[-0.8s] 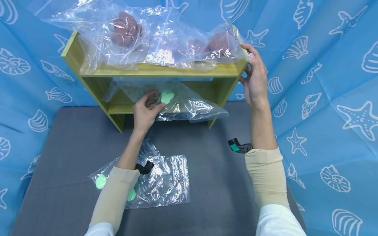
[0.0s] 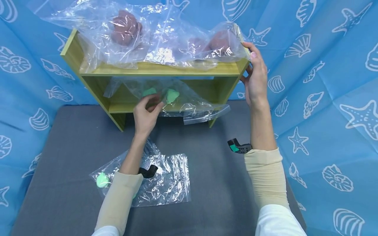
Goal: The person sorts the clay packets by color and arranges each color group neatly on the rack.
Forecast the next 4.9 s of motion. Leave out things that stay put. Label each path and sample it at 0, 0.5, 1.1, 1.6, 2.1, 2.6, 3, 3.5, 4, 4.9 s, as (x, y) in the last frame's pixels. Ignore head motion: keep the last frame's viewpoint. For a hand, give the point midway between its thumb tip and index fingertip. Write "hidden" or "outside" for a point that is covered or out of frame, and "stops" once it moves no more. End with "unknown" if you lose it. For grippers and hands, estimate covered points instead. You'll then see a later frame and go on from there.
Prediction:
green clay in clear zip bag: (130, 193) (130, 193) (130, 193) (130, 193) (130, 193) (130, 193) (133, 196) (135, 198) (134, 197) (145, 187)
left hand: (165, 99) (152, 116) (137, 135) (134, 152) (129, 168) (127, 176) (131, 181) (138, 183) (141, 185) (146, 172)

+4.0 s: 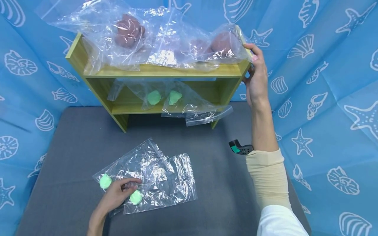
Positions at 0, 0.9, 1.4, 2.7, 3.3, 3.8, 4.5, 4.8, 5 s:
green clay in clear zip bag: (136, 197) (147, 186) (149, 161) (153, 99) (167, 88) (172, 92) stops
left hand: (143, 186) (148, 173) (144, 150) (145, 89) (163, 81) (166, 86) (156, 91) (150, 99) (146, 104)

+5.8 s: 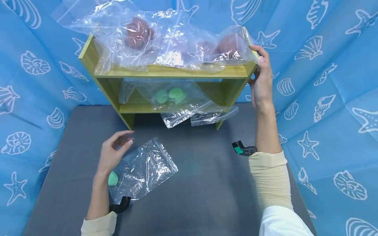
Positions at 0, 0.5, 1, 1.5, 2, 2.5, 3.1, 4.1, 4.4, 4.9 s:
green clay in clear zip bag: (112, 178) (112, 178) (112, 180) (114, 187) (120, 188) (121, 171) (124, 135) (150, 86) (154, 87) (153, 89)
left hand: (136, 137) (123, 155) (120, 166) (124, 178) (126, 179) (125, 160) (125, 125) (146, 78) (150, 77) (153, 83)

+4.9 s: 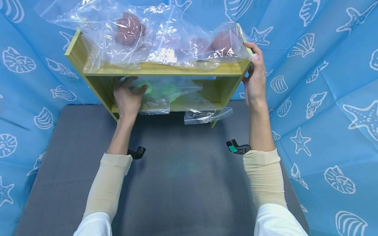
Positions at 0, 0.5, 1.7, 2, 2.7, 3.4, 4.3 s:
green clay in clear zip bag: (145, 88) (143, 89) (141, 98) (140, 97) (139, 99) (133, 98) (134, 97)
left hand: (146, 82) (142, 82) (146, 97) (145, 96) (141, 99) (135, 96) (133, 99)

